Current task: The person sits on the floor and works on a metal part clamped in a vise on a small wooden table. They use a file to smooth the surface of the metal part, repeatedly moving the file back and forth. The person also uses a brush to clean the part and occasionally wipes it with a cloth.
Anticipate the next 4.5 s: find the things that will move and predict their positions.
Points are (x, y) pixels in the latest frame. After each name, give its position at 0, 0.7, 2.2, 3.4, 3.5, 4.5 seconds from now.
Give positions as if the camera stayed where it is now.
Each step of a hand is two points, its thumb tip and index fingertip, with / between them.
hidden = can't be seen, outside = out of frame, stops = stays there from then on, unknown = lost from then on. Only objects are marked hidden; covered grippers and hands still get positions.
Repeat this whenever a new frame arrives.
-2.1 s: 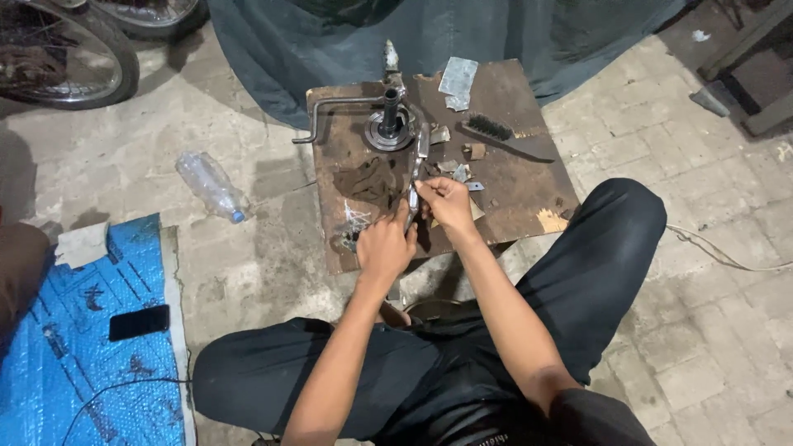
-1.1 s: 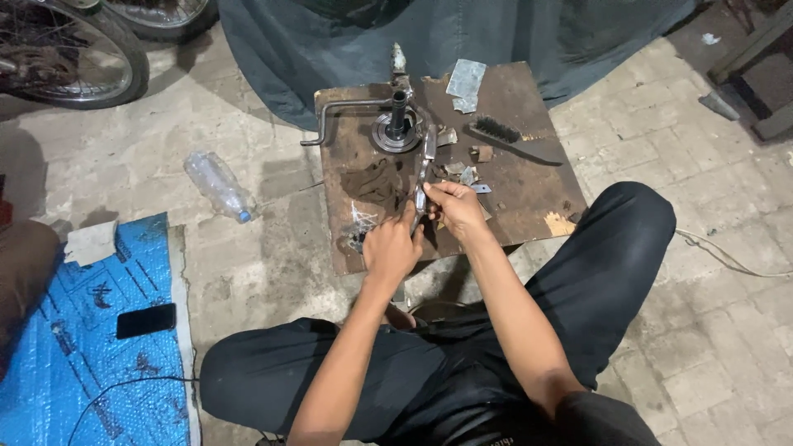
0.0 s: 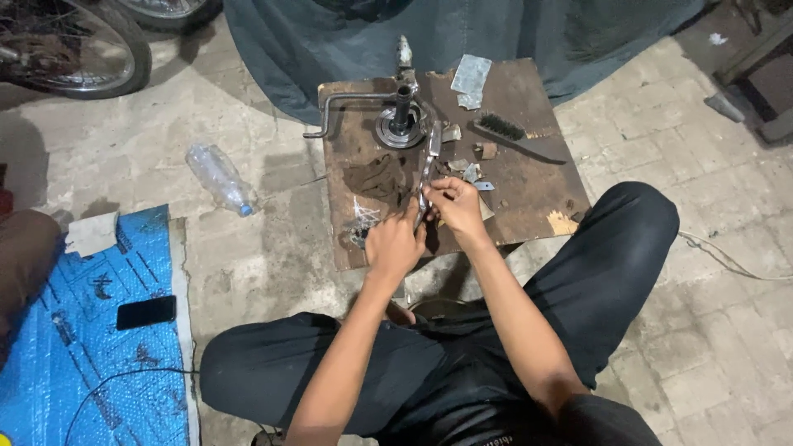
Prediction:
right hand: (424, 190)/(430, 185) (427, 186)/(431, 189) (429, 181)/(433, 185) (435, 208)/(426, 181) stops

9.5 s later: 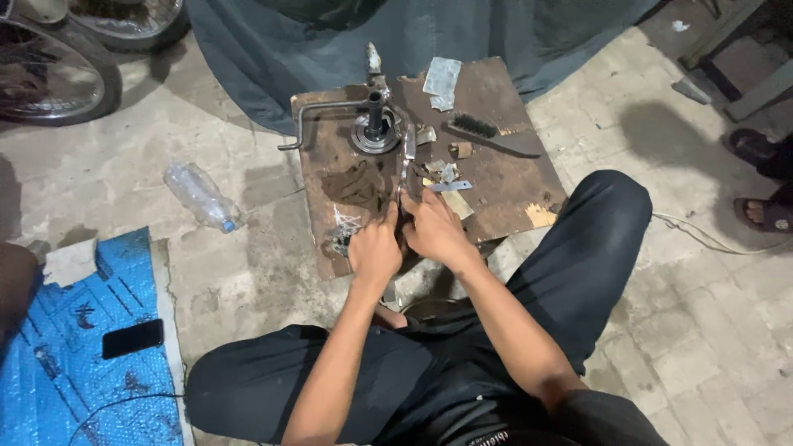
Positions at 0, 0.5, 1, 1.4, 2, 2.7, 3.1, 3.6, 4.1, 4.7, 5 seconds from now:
small piece of sandpaper: hidden hidden hidden hidden hidden hidden hidden (402, 182) (409, 195) (402, 205) (402, 198)
right hand: (410, 227)/(404, 203) (409, 226)/(406, 191) (413, 231)/(406, 198) (409, 220)/(406, 186) (407, 216)/(400, 182) (413, 203)/(398, 183) (412, 207)/(400, 184) (405, 182)/(404, 180) (410, 196)/(415, 190) (400, 204)/(410, 190) (402, 199)/(405, 195)

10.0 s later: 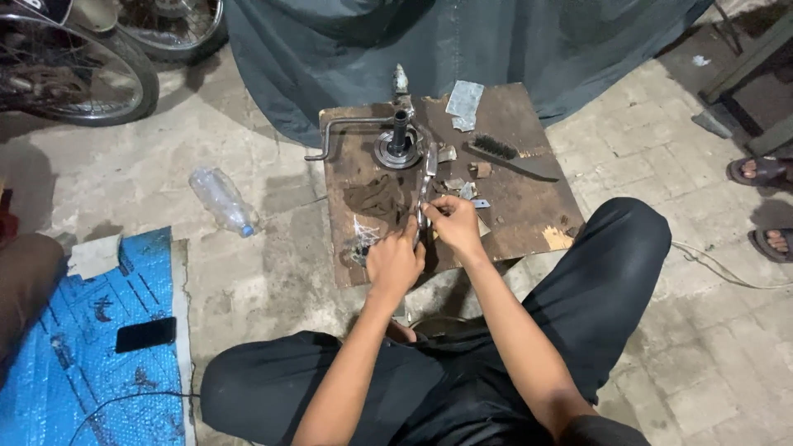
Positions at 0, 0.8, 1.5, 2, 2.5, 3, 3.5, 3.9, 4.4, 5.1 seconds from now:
brown cloth rag: (375, 198) (375, 198) (379, 199) (379, 194) (427, 215) (422, 225) (421, 234) (425, 236) (426, 237) (344, 184)
small piece of sandpaper: (424, 206) (437, 210) (449, 200) (462, 216) (443, 211) (440, 214) (445, 209) (439, 212) (445, 208) (428, 225)
left hand: (416, 247)/(411, 220) (417, 244)/(409, 219) (393, 197)/(384, 192) (385, 193)/(379, 195) (437, 220)/(443, 205) (434, 219)/(435, 213) (427, 208)/(430, 213) (431, 216)/(432, 208) (427, 219)/(434, 215) (361, 188)/(357, 176)
right hand: (427, 207)/(432, 205) (438, 211)/(439, 210) (453, 203)/(458, 199) (464, 207)/(462, 216) (447, 209)/(445, 215) (446, 211)/(444, 214) (449, 209)/(446, 211) (441, 213)/(441, 215) (449, 208)/(446, 210) (432, 223)/(431, 218)

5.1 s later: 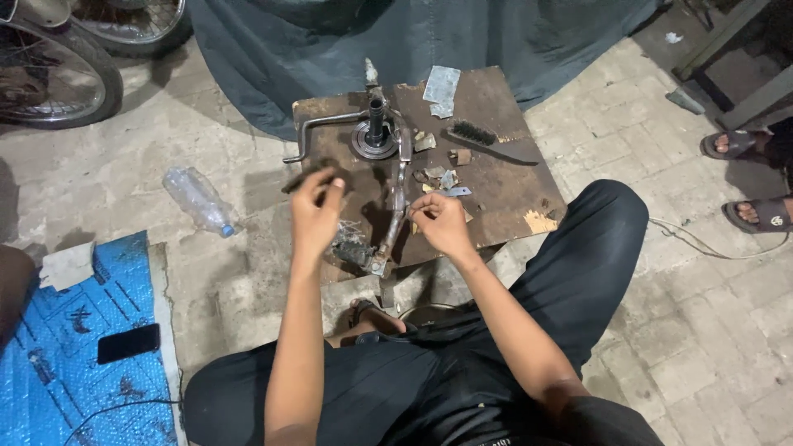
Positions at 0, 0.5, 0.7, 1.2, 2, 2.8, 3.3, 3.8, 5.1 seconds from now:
brown cloth rag: (320, 177) (342, 193) stops
small piece of sandpaper: (410, 214) (408, 201) (406, 204) (408, 198) (411, 200) (405, 207) (405, 207) (404, 200) (405, 210)
left hand: (338, 180)/(334, 168) (402, 221)/(391, 202) (402, 220)/(389, 201) (401, 222)/(389, 204) (402, 221)/(390, 202) (400, 225)/(389, 205) stops
right hand: (414, 213)/(413, 207) (410, 201)/(409, 197) (405, 206)/(407, 198) (408, 198)/(409, 195) (409, 198)/(410, 197) (404, 204)/(410, 200) (407, 207)/(407, 206) (408, 200)/(409, 201) (407, 207)/(410, 197)

